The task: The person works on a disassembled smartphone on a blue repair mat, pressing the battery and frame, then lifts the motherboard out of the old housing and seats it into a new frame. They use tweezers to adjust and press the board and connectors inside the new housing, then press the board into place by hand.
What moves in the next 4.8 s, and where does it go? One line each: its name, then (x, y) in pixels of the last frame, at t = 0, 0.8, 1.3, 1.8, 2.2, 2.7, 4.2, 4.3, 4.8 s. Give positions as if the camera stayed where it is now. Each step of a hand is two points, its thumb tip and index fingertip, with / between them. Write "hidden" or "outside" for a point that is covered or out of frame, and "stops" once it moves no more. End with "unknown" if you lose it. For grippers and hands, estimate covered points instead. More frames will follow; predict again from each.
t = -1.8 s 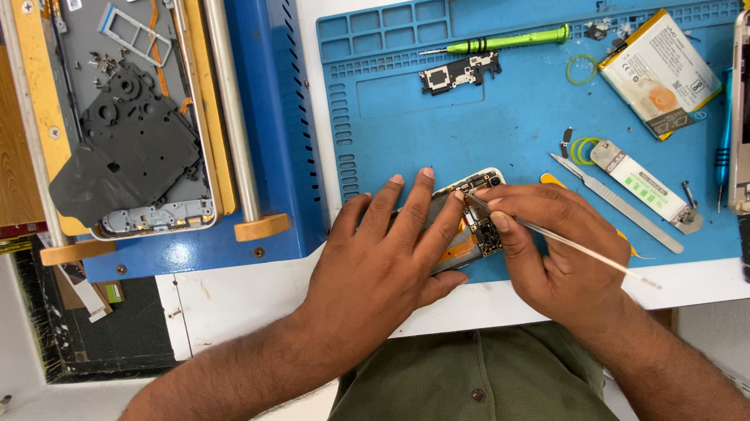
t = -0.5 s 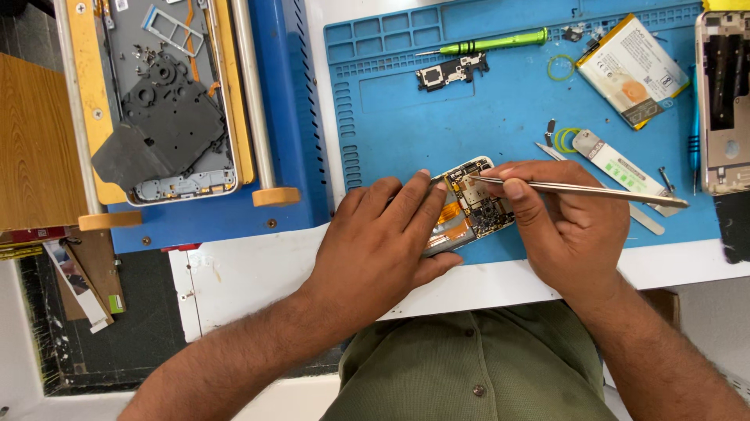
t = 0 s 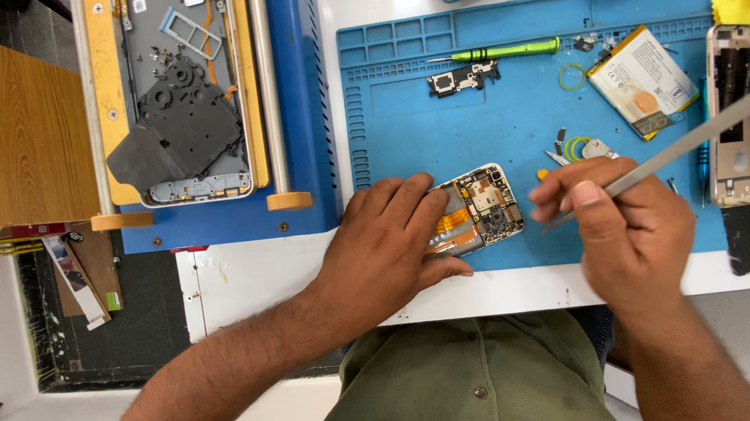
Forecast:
long straight silver tweezers: (650, 167) (641, 150) (581, 172) (576, 178) (508, 158) (429, 166) (435, 148) stops
left hand: (465, 280)/(441, 194) (473, 280)/(447, 199) (474, 280)/(446, 201) (477, 270)/(448, 196) (470, 194)/(478, 143) (445, 181)/(452, 171) (451, 171)/(457, 167) stops
right hand: (569, 174)/(552, 187) (623, 161)/(599, 162) (518, 181)/(520, 169) (511, 186)/(513, 173) (491, 185)/(480, 167) (512, 203)/(504, 185) (499, 227)/(479, 191) stops

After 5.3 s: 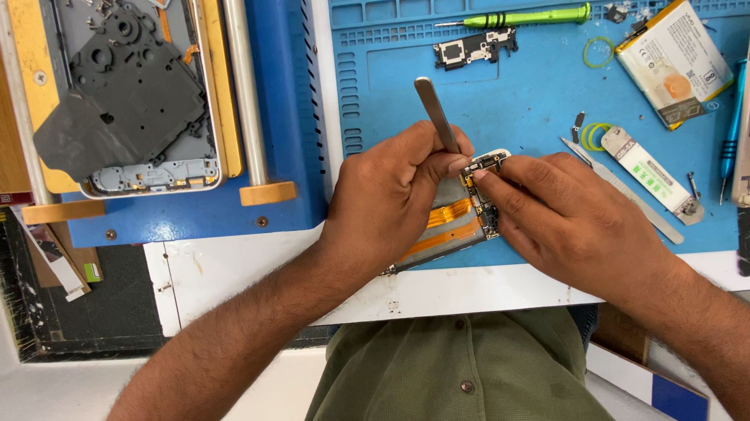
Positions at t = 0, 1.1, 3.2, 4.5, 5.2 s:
opened smartphone with orange flex cables: (442, 216) (444, 216) (431, 204) (433, 207) (436, 191)
long straight silver tweezers: (442, 126) (449, 129) hidden (566, 132) (566, 132)
left hand: (457, 158)/(464, 154) (459, 157)/(465, 151) (450, 255)/(473, 175) (454, 249)/(479, 196) (457, 237)/(473, 171)

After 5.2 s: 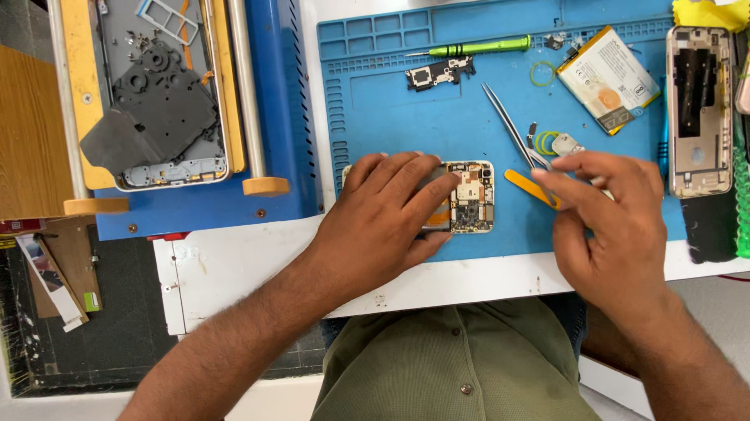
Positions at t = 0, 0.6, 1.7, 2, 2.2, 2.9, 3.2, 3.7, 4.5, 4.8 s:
opened smartphone with orange flex cables: (418, 198) (411, 183) (412, 181) (416, 182) (418, 182) (421, 182) (423, 182) stops
left hand: (441, 241)/(451, 178) (438, 230)/(443, 154) (431, 225)/(421, 213) (433, 224)/(425, 211) (435, 224)/(427, 210) (438, 227)/(431, 209) (439, 225)/(434, 209) (442, 223)/(435, 208) (440, 221)/(440, 201) (440, 218)/(441, 199)
right hand: (571, 205)/(535, 175) (468, 257)/(480, 203) (475, 251)/(472, 217) (466, 257)/(462, 216) (465, 259)/(462, 216) (469, 262)/(469, 211) (467, 264)/(467, 210) (468, 266)/(469, 210) (472, 256)/(472, 208) (474, 256)/(474, 208)

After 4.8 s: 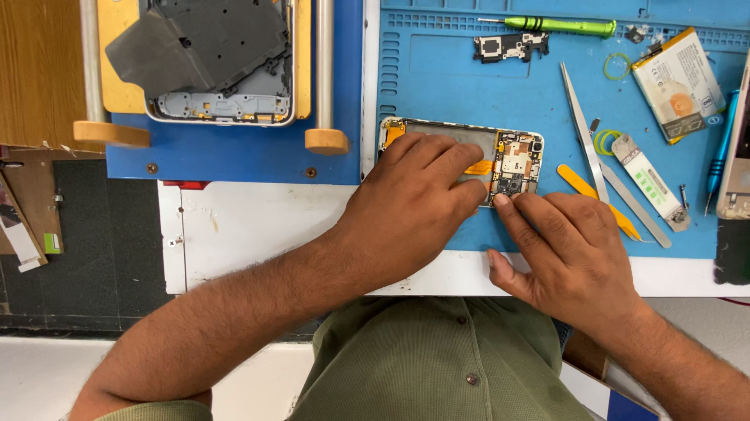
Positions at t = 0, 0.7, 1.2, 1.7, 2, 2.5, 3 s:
left hand: (468, 206)/(472, 187) (457, 234)/(478, 201) (460, 253)/(479, 213) (458, 253)/(479, 212) (452, 263)/(479, 215) (450, 269)/(483, 219) (477, 277)/(482, 222)
right hand: (491, 249)/(501, 201) (490, 249)/(499, 203) (496, 248)/(500, 206) (510, 245)/(506, 206) (517, 243)/(504, 208) (517, 250)/(501, 214) (520, 249)/(501, 213)

